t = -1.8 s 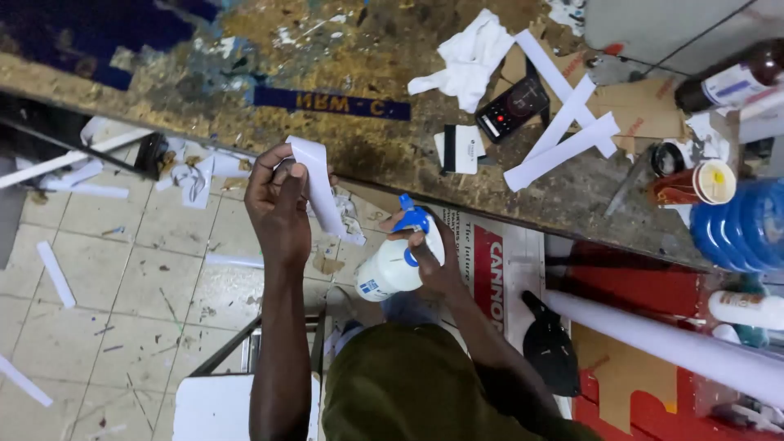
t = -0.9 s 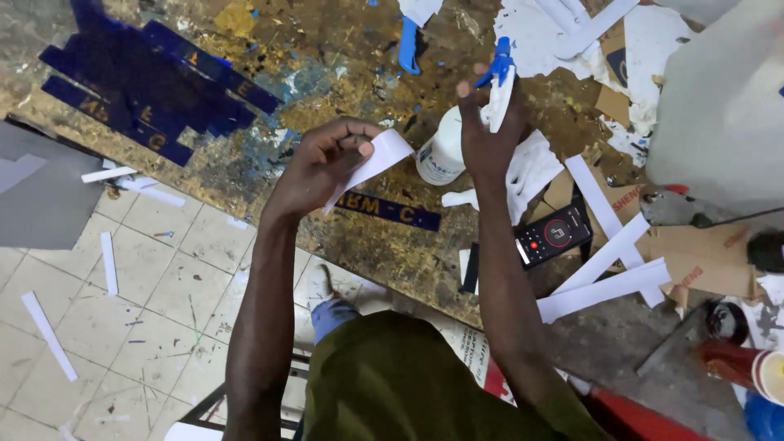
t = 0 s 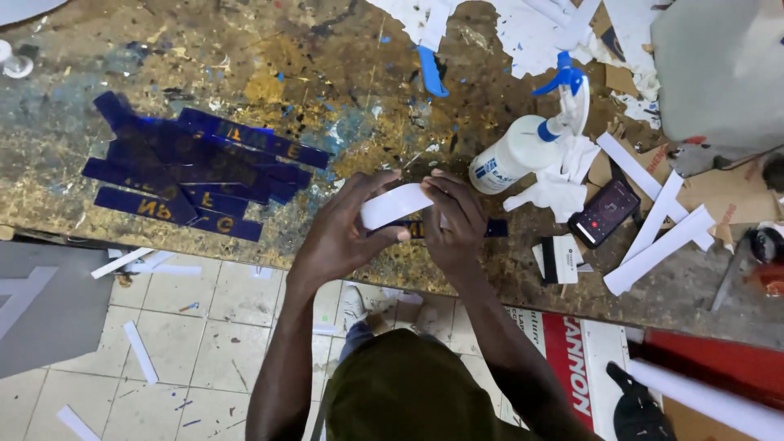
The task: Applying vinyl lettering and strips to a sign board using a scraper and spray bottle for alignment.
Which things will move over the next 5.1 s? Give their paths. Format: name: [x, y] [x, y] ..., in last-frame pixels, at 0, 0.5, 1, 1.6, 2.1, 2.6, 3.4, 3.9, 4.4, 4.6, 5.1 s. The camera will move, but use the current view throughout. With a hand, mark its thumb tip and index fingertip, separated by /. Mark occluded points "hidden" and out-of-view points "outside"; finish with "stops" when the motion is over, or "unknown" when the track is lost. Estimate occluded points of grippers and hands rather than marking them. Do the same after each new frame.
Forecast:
white vinyl strip: [396, 205] [419, 195] [419, 209] [432, 201] [455, 191] [450, 197] [448, 197] [440, 195] [441, 197] [441, 197] [447, 201]
left hand: [408, 233]/[397, 173] [418, 206]/[436, 197] [418, 212]/[419, 206] [346, 214]/[328, 224] [424, 204]/[428, 182] [455, 206]/[457, 217] [428, 214]/[443, 219] [386, 217]/[403, 208] [429, 220]/[443, 221] [435, 214]/[446, 223] [451, 205]/[453, 224]
right hand: [436, 191]/[421, 185] [451, 193]/[437, 189] [451, 200]/[447, 201] [482, 180]/[472, 176] [477, 180]/[467, 173] [466, 183]/[459, 179] [470, 181]/[463, 176] [477, 180]/[470, 176] [465, 180]/[453, 171] [466, 182]/[456, 174] [468, 181]/[460, 175]

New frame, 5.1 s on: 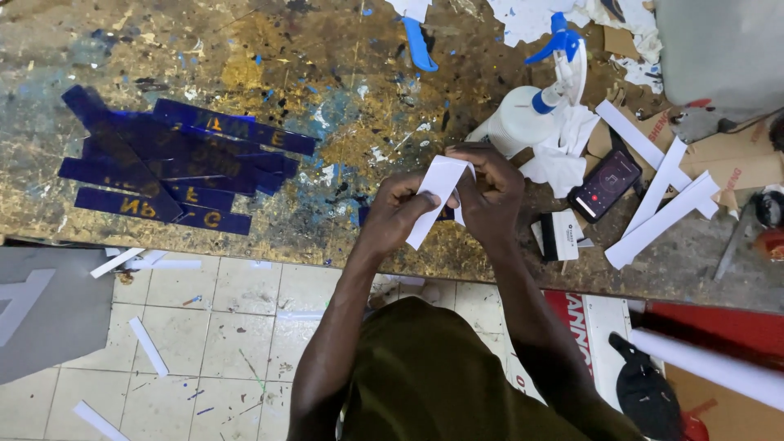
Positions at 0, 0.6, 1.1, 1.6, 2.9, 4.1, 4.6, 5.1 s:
white vinyl strip: [441, 183] [441, 182] [434, 183] [443, 184] [458, 196] [431, 199] [433, 203] [438, 205]
left hand: [445, 187]/[449, 207] [436, 197]/[435, 215] [408, 212]/[418, 215] [339, 194]/[352, 187] [409, 199]/[420, 195] [359, 199]/[351, 206] [353, 202]/[357, 197] [359, 203]/[363, 203]
right hand: [462, 159]/[454, 154] [461, 161]/[454, 156] [462, 162]/[452, 158] [466, 171]/[450, 163] [510, 192]/[504, 189] [508, 188]/[507, 189] [507, 191]/[509, 191] [513, 194]/[515, 197]

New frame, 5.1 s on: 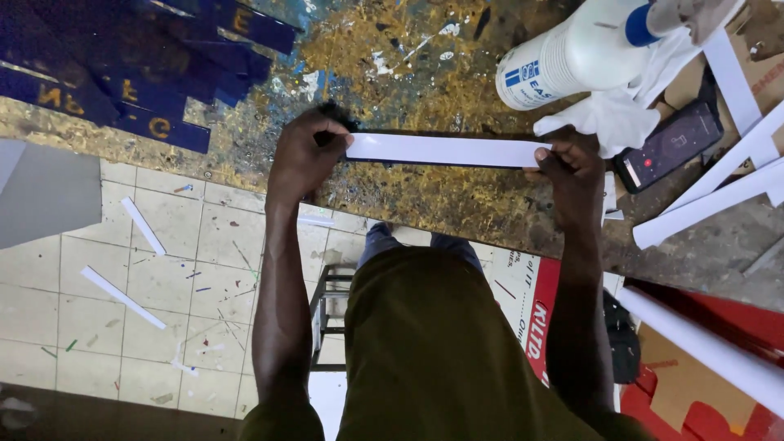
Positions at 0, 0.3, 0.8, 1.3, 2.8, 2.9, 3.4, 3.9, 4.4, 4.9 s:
white vinyl strip: [446, 151] [441, 152] [441, 153] [442, 158] [442, 157] [441, 156] [446, 155] [445, 155] [462, 151] [460, 151]
left hand: [347, 136]/[353, 136] [343, 136]/[349, 136] [346, 138]/[348, 138] [343, 147]/[341, 146] [341, 145]/[338, 140] [339, 145]/[337, 140] [341, 145]/[338, 140] [339, 143]/[336, 129] [503, 198]/[518, 169] [493, 201]/[522, 170]
right hand: [543, 148]/[544, 151] [540, 147]/[542, 153] [532, 155]/[537, 155] [527, 160]/[535, 151] [531, 164]/[537, 151] [530, 162]/[537, 149] [531, 157]/[540, 147] [532, 159]/[543, 146] [563, 169]/[552, 159] [547, 188]/[539, 157]

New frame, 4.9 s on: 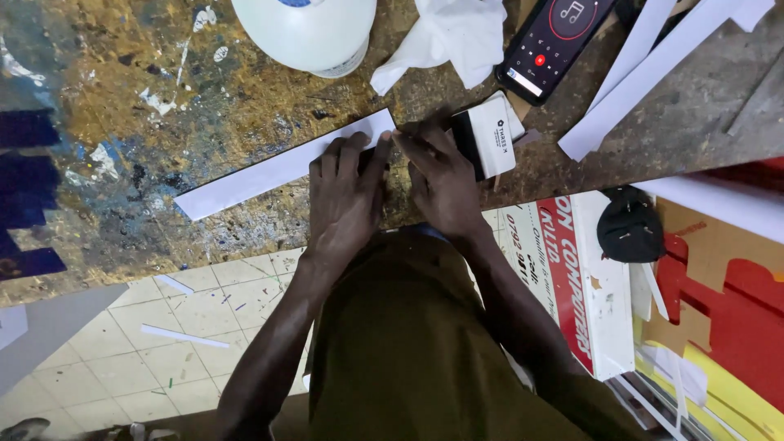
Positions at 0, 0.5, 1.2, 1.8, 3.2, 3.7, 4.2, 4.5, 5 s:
white vinyl strip: [285, 165] [259, 178] [202, 213] [148, 252] hidden hidden hidden hidden hidden
blue utility knife: hidden hidden hidden hidden outside outside [238, 66] [327, 124] [464, 208]
left hand: [381, 180]/[389, 137] [385, 179]/[387, 136] [349, 203]/[303, 158] [281, 217]/[226, 184] [243, 108]/[221, 70] unknown
right hand: [418, 153]/[386, 125] [411, 150]/[378, 110] [412, 135]/[392, 98] [405, 136]/[388, 100] [269, 127]/[233, 100] outside [293, 77]/[266, 24] [346, 128]/[330, 66] [453, 172]/[447, 180]

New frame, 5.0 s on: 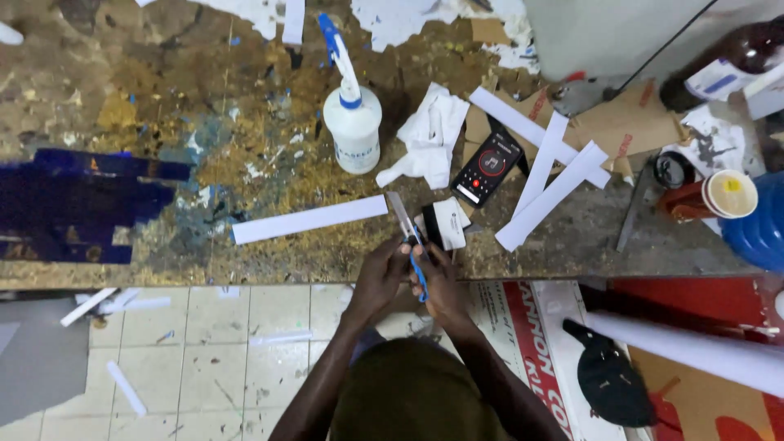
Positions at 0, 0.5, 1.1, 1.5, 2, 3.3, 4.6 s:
blue utility knife: [412, 245] [411, 251] [405, 255] [406, 251] [411, 249] [396, 237] [404, 217]
left hand: [406, 246]/[411, 231] [370, 223]/[371, 210] [372, 218]/[373, 206] [372, 219]/[373, 202] [371, 211]/[372, 199] [367, 208]/[369, 181] [357, 186]/[357, 180]
right hand: [414, 245]/[412, 257] [422, 258]/[416, 255] [417, 256]/[414, 255] [417, 253]/[411, 251] [421, 252]/[416, 253] [403, 242]/[402, 238] [394, 233]/[413, 206]

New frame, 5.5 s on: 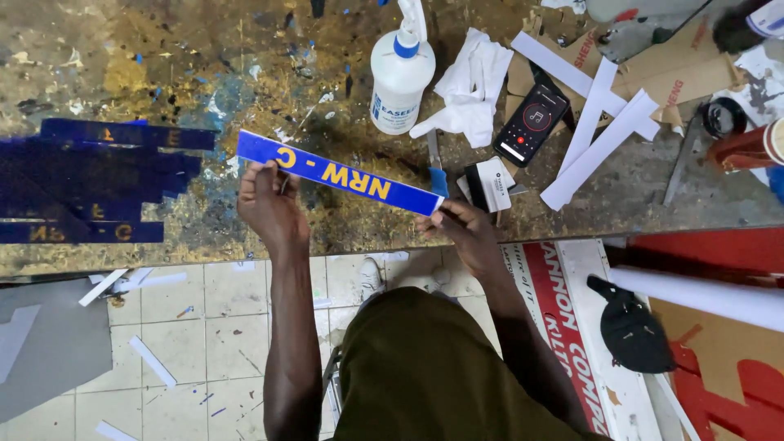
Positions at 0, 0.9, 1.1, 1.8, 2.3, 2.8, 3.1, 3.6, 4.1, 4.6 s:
white vinyl strip: hidden hidden hidden hidden hidden hidden hidden [332, 201] [324, 196] [319, 213]
blue NRW - C sign strip: [339, 174] [340, 176] [345, 178] [348, 181] [339, 186] [328, 194] [338, 191] hidden hidden hidden
white plastic card with black stripe: [488, 186] [488, 186] [488, 186] [488, 186] [488, 186] [488, 186] [488, 186] [488, 186] [487, 181] [458, 186]
left hand: [271, 163]/[268, 161] [291, 192]/[270, 178] [295, 194]/[276, 177] [269, 198]/[253, 183] [256, 201]/[241, 193] [235, 201]/[239, 199] [229, 196]/[245, 187] [252, 230]/[244, 207] [251, 231]/[234, 210] [258, 256]/[235, 245]
right hand: [434, 214]/[424, 204] [433, 177]/[436, 184] [437, 177]/[440, 183] [441, 183]/[444, 188] [434, 183]/[434, 188] [423, 192]/[417, 191] [422, 192]/[419, 189] [412, 174]/[419, 146] [475, 193]/[506, 161] [440, 187]/[452, 176]

